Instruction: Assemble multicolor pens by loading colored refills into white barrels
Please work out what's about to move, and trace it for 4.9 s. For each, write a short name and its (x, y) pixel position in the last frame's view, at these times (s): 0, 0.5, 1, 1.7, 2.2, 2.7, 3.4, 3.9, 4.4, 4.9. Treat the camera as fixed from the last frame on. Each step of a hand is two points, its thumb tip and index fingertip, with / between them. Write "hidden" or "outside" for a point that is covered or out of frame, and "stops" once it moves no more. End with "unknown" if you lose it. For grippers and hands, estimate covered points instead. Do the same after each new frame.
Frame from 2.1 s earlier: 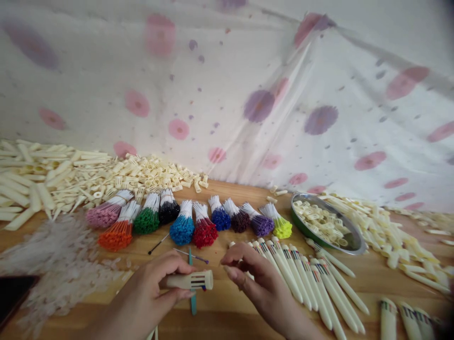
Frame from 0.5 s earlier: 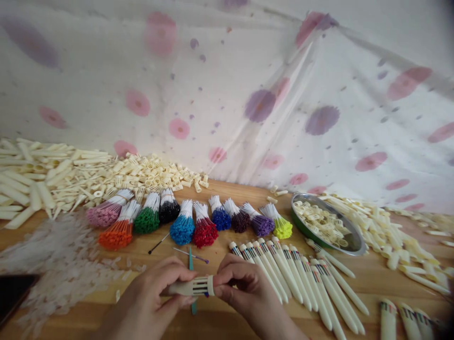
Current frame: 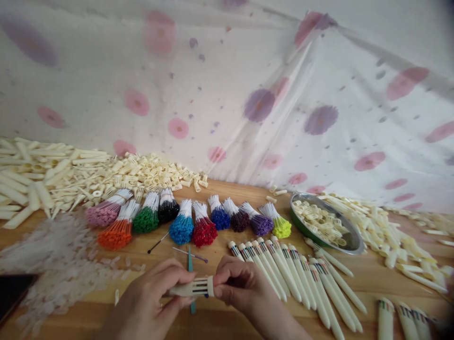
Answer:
white multicolor pen barrel: (189, 288) (186, 277) (180, 279) (170, 254) (171, 260) (172, 262) (186, 265) (191, 273) (192, 279) (192, 274)
teal tweezers: (191, 272) (191, 272) (189, 260) (233, 245) (204, 285) (203, 288) (220, 280) (223, 283) (227, 285) (237, 283)
left hand: (186, 292)/(198, 284) (181, 280)/(193, 270) (181, 278)/(182, 274) (165, 254)/(168, 251) (168, 251)/(167, 258) (170, 253)/(169, 261) (178, 265)/(190, 255) (180, 275)/(201, 259) (188, 283)/(205, 268) (187, 279)/(202, 263)
right hand: (212, 291)/(213, 299) (217, 282)/(209, 272) (189, 279)/(189, 273) (229, 251)/(226, 263) (205, 292)/(198, 282) (205, 293)/(197, 285) (221, 281)/(214, 285) (228, 285)/(222, 290) (231, 286)/(224, 289) (231, 284)/(231, 301)

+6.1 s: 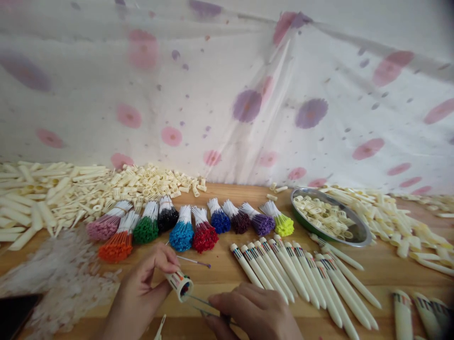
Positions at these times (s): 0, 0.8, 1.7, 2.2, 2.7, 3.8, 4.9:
white multicolor pen barrel: (177, 280) (182, 276) (194, 283) (176, 260) (163, 252) (172, 259) (179, 272)
teal tweezers: (211, 309) (216, 295) (218, 291) (234, 264) (204, 272) stops
purple-tipped pen refill: hidden hidden hidden hidden hidden (274, 223) (218, 270)
left hand: (179, 272)/(172, 277) (182, 274)/(182, 275) (187, 285)/(207, 265) (173, 264)/(180, 254) (170, 256)/(164, 253) (174, 263)/(170, 261) (168, 273)/(178, 269)
right hand: (212, 309)/(208, 310) (222, 292)/(216, 306) (232, 286)/(233, 302) (234, 265)/(233, 270) (246, 231)/(247, 241) (272, 215)/(272, 216) (244, 267)/(243, 276)

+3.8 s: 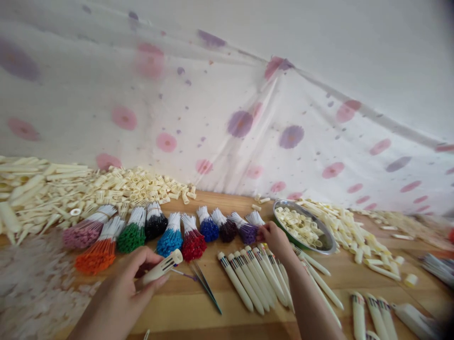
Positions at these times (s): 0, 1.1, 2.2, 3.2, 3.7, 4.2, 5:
white multicolor pen barrel: (162, 268) (170, 281) (176, 292) (175, 293) (176, 295) (179, 300) (184, 293)
purple-tipped pen refill: (259, 233) (210, 277) (205, 292) (204, 288) (202, 290) hidden hidden
left hand: (164, 272)/(159, 270) (158, 282)/(170, 278) (168, 291)/(182, 286) (168, 298)/(179, 289) (169, 298)/(182, 290) (165, 300)/(183, 292) (162, 300)/(182, 283)
right hand: (257, 225)/(257, 227) (234, 274)/(234, 282) (207, 313)/(207, 293) (216, 289)/(207, 292) (209, 292)/(200, 294) (204, 295)/(196, 306) (201, 293)/(192, 301)

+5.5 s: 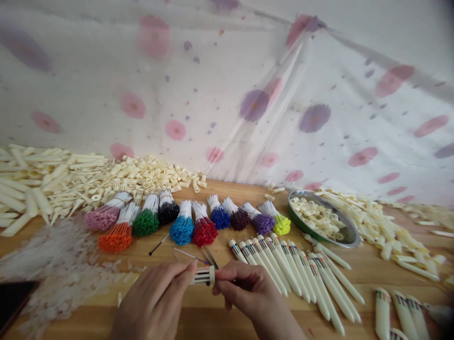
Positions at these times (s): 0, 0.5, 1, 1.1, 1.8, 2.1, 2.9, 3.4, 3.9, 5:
white multicolor pen barrel: (199, 276) (194, 271) (184, 264) (183, 265) (186, 273) (186, 273) (187, 281) (186, 284) (186, 284) (190, 285)
teal tweezers: (211, 260) (211, 260) (219, 255) (230, 247) (224, 268) (225, 269) (218, 281) (223, 287) (225, 289) (232, 281)
left hand: (172, 286)/(196, 269) (181, 271)/(195, 265) (189, 265)/(190, 260) (184, 269)/(189, 261) (182, 281)/(196, 270) (183, 279)/(195, 269) (172, 282)/(183, 278) (180, 288)/(184, 282) (179, 287)/(183, 280) (187, 294)/(194, 282)
right hand: (215, 285)/(211, 284) (224, 264)/(219, 264) (225, 258)/(222, 258) (230, 251)/(225, 248) (245, 278)/(226, 266) (242, 272)/(227, 270) (234, 282)/(222, 283) (240, 294)/(228, 286) (240, 295)/(228, 286) (254, 290)/(234, 278)

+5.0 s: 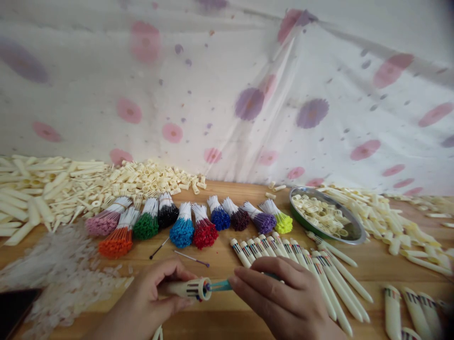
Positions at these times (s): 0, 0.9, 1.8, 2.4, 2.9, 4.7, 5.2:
white multicolor pen barrel: (189, 289) (191, 290) (192, 291) (190, 288) (190, 293) (184, 289) (180, 277)
teal tweezers: (228, 284) (230, 283) (231, 283) (225, 287) (219, 292) (217, 292) (238, 261)
left hand: (186, 298)/(193, 286) (188, 302)/(198, 286) (189, 301)/(198, 286) (180, 288)/(192, 281) (172, 292)/(192, 283) (186, 292)/(182, 286) (184, 277)/(176, 271)
right hand: (250, 293)/(231, 281) (256, 292)/(235, 282) (253, 290)/(236, 281) (243, 286)/(230, 292) (235, 291)/(223, 296) (234, 302)/(216, 293) (237, 263)/(230, 255)

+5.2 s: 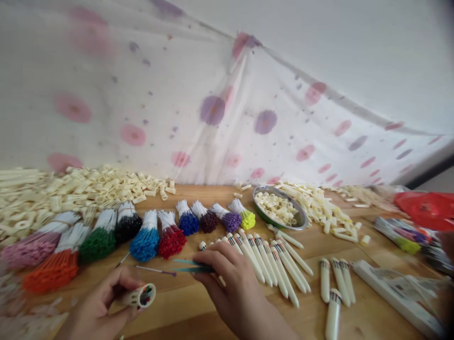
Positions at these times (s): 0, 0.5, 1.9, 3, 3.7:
white multicolor pen barrel: (139, 297) (132, 285) (129, 275) (127, 279) (129, 283)
teal tweezers: (196, 266) (204, 266) hidden (190, 285) (190, 285)
purple-tipped pen refill: (157, 271) (157, 271) (164, 265) (172, 279) (170, 278)
left hand: (145, 295)/(135, 290) (136, 287)/(126, 282) (134, 281)/(128, 277) (127, 282)/(122, 279) (123, 284)/(122, 284)
right hand: (197, 268)/(191, 261) (207, 271)/(210, 272) (174, 266)/(180, 269) (215, 271)/(211, 279) (208, 270)/(206, 278)

